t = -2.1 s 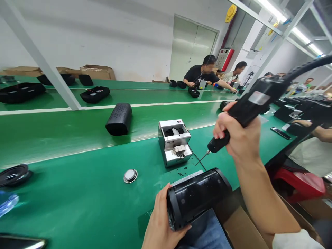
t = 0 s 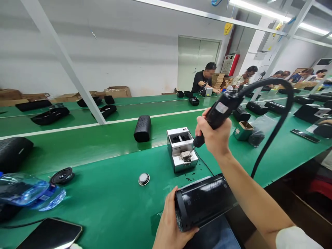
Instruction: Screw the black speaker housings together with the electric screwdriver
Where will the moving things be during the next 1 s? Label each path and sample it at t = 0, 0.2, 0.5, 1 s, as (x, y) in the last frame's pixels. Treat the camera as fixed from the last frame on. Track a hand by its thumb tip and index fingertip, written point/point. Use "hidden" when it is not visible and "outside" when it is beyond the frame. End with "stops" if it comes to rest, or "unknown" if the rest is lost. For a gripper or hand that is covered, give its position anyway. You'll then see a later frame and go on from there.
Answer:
black electric screwdriver: (218, 115) (205, 115) (204, 117) (203, 117)
right hand: (196, 118)/(203, 118) (189, 118)/(195, 116) (188, 119)/(194, 118) (187, 122)/(193, 119)

